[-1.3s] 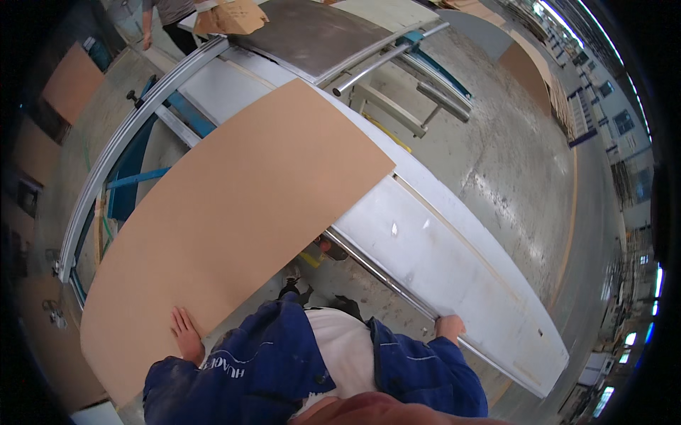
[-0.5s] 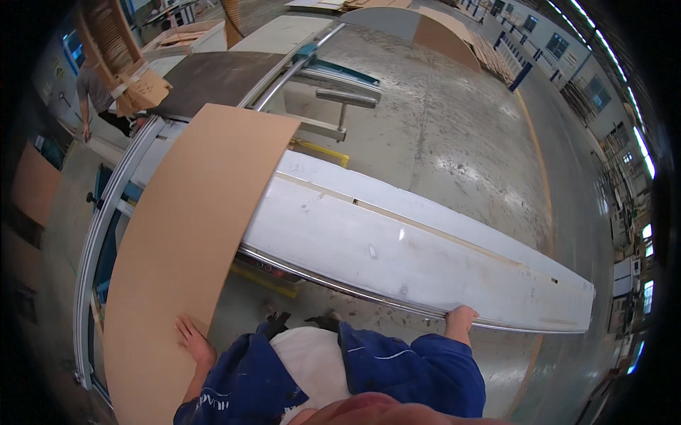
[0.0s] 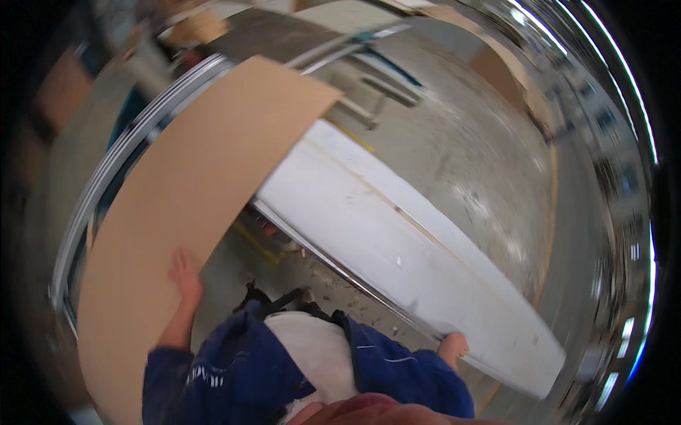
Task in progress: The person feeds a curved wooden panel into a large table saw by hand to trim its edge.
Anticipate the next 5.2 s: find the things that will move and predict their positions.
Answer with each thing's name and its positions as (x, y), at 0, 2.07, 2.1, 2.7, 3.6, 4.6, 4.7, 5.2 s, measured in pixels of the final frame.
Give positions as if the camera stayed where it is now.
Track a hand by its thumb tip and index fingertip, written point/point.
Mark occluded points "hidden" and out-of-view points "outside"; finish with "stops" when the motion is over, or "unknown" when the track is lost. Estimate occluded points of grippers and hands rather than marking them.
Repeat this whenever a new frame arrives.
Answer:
large tan wooden panel: (173, 197) (153, 345) (153, 349) (119, 345) (130, 310) (163, 239) (167, 232) (184, 208)
white sliding saw table with aluminum fence: (356, 212) (381, 193) stops
left hand: (190, 278)/(182, 250) outside outside (129, 406)/(129, 398) (141, 392)/(135, 389) (166, 339)/(176, 335) (163, 339)/(172, 334) (159, 335)/(164, 325)
right hand: (464, 335)/(470, 342) (224, 327)/(221, 320) (221, 330)/(218, 322) (179, 300)/(185, 292) (154, 324)/(149, 303) (240, 225)/(245, 206) (254, 208)/(258, 190) (264, 211)/(251, 179)

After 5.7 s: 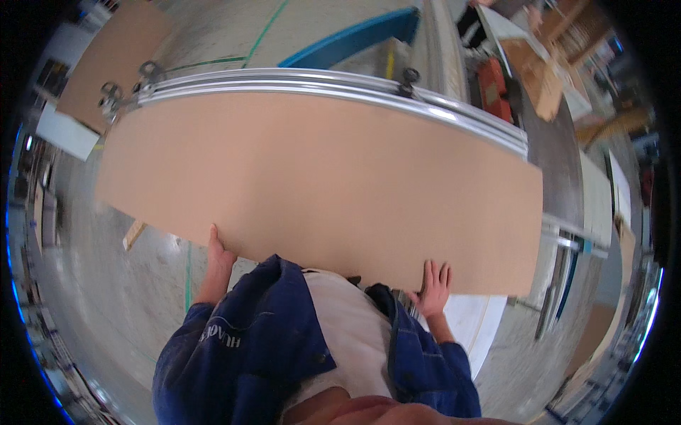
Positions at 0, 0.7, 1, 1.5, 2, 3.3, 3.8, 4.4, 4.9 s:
large tan wooden panel: (319, 178) (344, 179) (361, 186) (365, 178) (372, 165) (367, 150) (401, 156) (396, 146) (414, 137)
white sliding saw table with aluminum fence: (473, 324) (473, 324) (473, 324) (473, 324) (473, 324) (491, 298) (499, 289) (500, 265) (515, 246)
left hand: (215, 228)/(230, 218) (217, 218)/(225, 212) (224, 218)/(238, 211) (224, 211)/(235, 209) (234, 195)/(242, 200) (398, 256)/(398, 260) (409, 247)/(404, 248) (411, 230)/(406, 236) (415, 216)/(411, 224)
right hand: (405, 291)/(430, 262) (400, 286)/(424, 247) (399, 284)/(419, 241) (404, 276)/(423, 232) (406, 257)/(425, 217) (405, 241)/(421, 203) (402, 239)/(419, 201) (405, 222)/(419, 186) (408, 208)/(419, 173)

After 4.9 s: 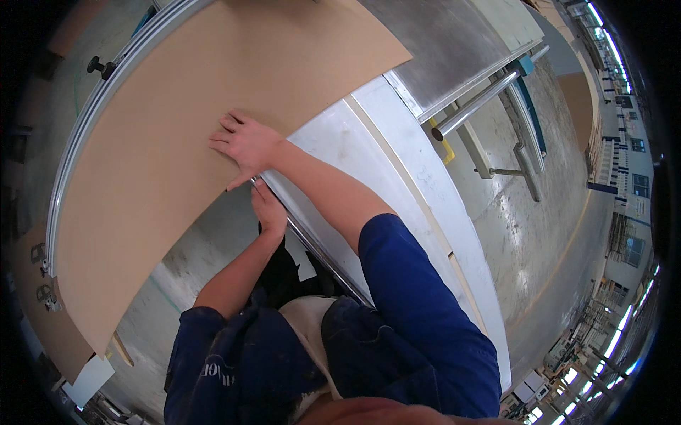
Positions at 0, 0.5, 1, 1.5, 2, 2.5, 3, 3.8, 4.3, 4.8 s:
large tan wooden panel: (168, 122) (137, 86) (117, 74) (116, 64) (116, 86) (134, 116) (150, 183) (196, 200) (207, 193) (203, 184)
white sliding saw table with aluminum fence: (370, 154) (321, 85) (278, 46) (277, 29) (285, 50) (336, 112) (365, 203) (414, 247) (400, 269) (400, 269)
left hand: (258, 179)/(269, 182) (220, 125)/(233, 131) (198, 94)/(211, 102) (199, 77)/(208, 82) (214, 96)/(220, 95) (247, 138)/(247, 133) (279, 229)/(282, 224) (150, 328)/(152, 317) (177, 309)/(180, 304) (174, 305)/(177, 309)
right hand: (233, 187)/(214, 140) (194, 130)/(180, 88) (171, 98)/(162, 63) (169, 83)/(164, 48) (180, 102)/(175, 62) (210, 145)/(200, 104) (258, 205)/(244, 165) (306, 260)/(293, 220) (339, 226)/(333, 172) (324, 235)/(308, 181)

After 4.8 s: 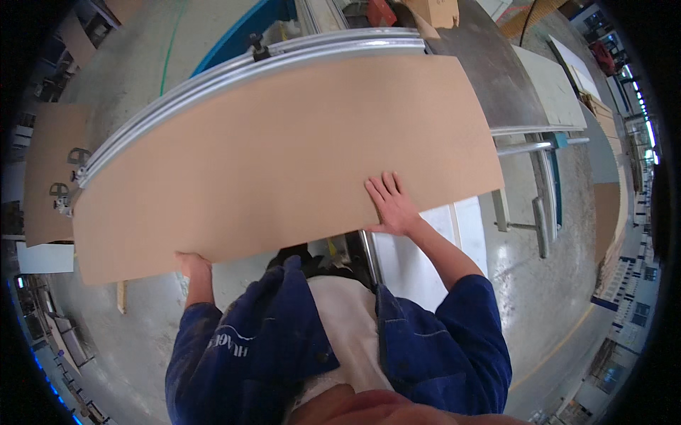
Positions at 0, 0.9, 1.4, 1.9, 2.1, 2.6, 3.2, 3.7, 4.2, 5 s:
large tan wooden panel: (279, 159) (271, 146) (271, 136) (279, 139) (265, 140) (286, 118) (305, 119) (290, 96) (262, 87) (252, 84)
white sliding saw table with aluminum fence: (420, 266) (455, 229) (448, 214) (446, 222) (435, 217) (436, 197) (436, 189) (423, 160) (415, 131) (405, 128)
left hand: (185, 258)/(182, 267) (169, 239)/(177, 230) (312, 237)/(310, 243) (345, 215)/(345, 219) (344, 210)/(343, 216) (334, 188)/(337, 196) (335, 182)/(338, 189) (330, 166)/(332, 176) (323, 136)/(323, 146) (327, 130)/(327, 140)
right hand: (366, 229)/(370, 181) (359, 222)/(361, 177) (355, 205)/(357, 160) (350, 212)/(351, 162) (347, 207)/(348, 156) (340, 181)/(339, 135) (337, 174)/(336, 132) (331, 157)/(329, 116) (322, 126)/(319, 91) (324, 121)/(330, 90)

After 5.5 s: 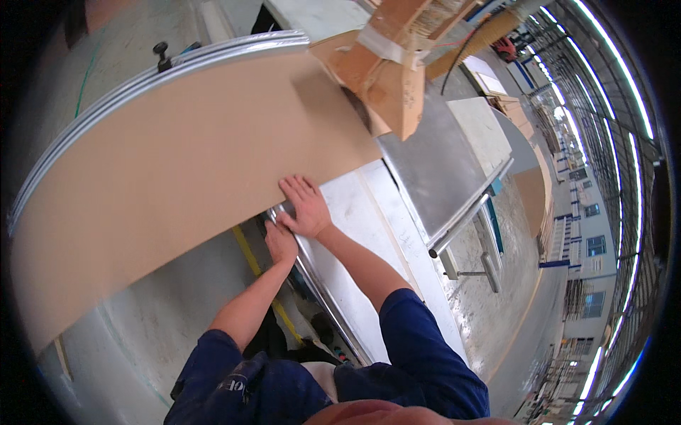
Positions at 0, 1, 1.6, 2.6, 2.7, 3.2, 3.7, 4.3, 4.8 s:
large tan wooden panel: (191, 154) (240, 254) (254, 286) (245, 281) (237, 286) (234, 287) (265, 279) (278, 269) (258, 243)
white sliding saw table with aluminum fence: (367, 212) (400, 299) (418, 320) (418, 302) (411, 300) (399, 326) (404, 292) (401, 282) (395, 266)
left hand: (280, 218)/(279, 224) (169, 361)/(172, 347) (162, 387)/(161, 373) (203, 356)/(191, 350) (209, 354)/(192, 357) (209, 365)/(207, 361) (338, 306)/(327, 299) (328, 302)/(321, 294) (318, 285)/(313, 281)
right hand: (280, 214)/(284, 180) (338, 303)/(343, 280) (356, 333)/(360, 313) (355, 308)/(351, 284) (354, 305)/(350, 282) (350, 292)/(344, 272) (349, 287)/(344, 270) (341, 283)/(336, 265) (328, 262)/(322, 243)

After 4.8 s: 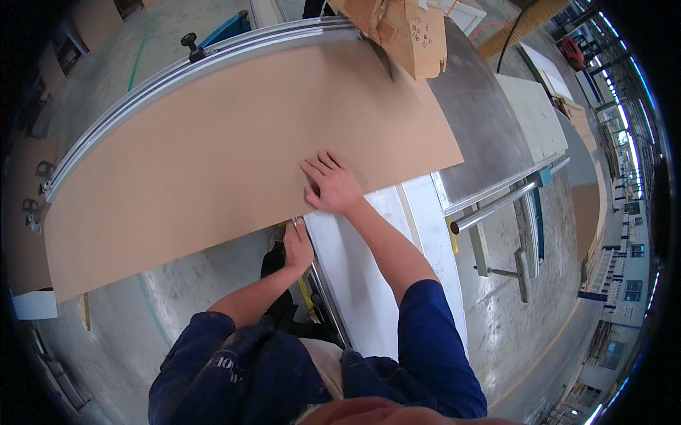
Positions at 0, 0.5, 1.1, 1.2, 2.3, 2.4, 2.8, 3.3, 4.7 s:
large tan wooden panel: (232, 143) (226, 116) (205, 95) (203, 93) (215, 73) (217, 72) (209, 74) (200, 85) (213, 179)
white sliding saw table with aluminum fence: (402, 225) (383, 193) (372, 157) (373, 150) (372, 138) (371, 138) (370, 125) (374, 128) (396, 266)
left hand: (299, 219)/(299, 218) (289, 186)/(291, 190) (279, 152)/(282, 161) (278, 149)/(282, 159) (280, 127)/(282, 135) (280, 126)/(282, 135) (282, 124)/(285, 135) (287, 130)/(289, 138) (132, 302)/(144, 291)
right hand: (310, 189)/(306, 164) (299, 153)/(296, 131) (288, 119)/(287, 99) (287, 117)/(286, 97) (288, 97)/(287, 81) (288, 97)/(287, 80) (291, 95)/(290, 76) (294, 102)/(292, 80) (332, 219)/(328, 192)

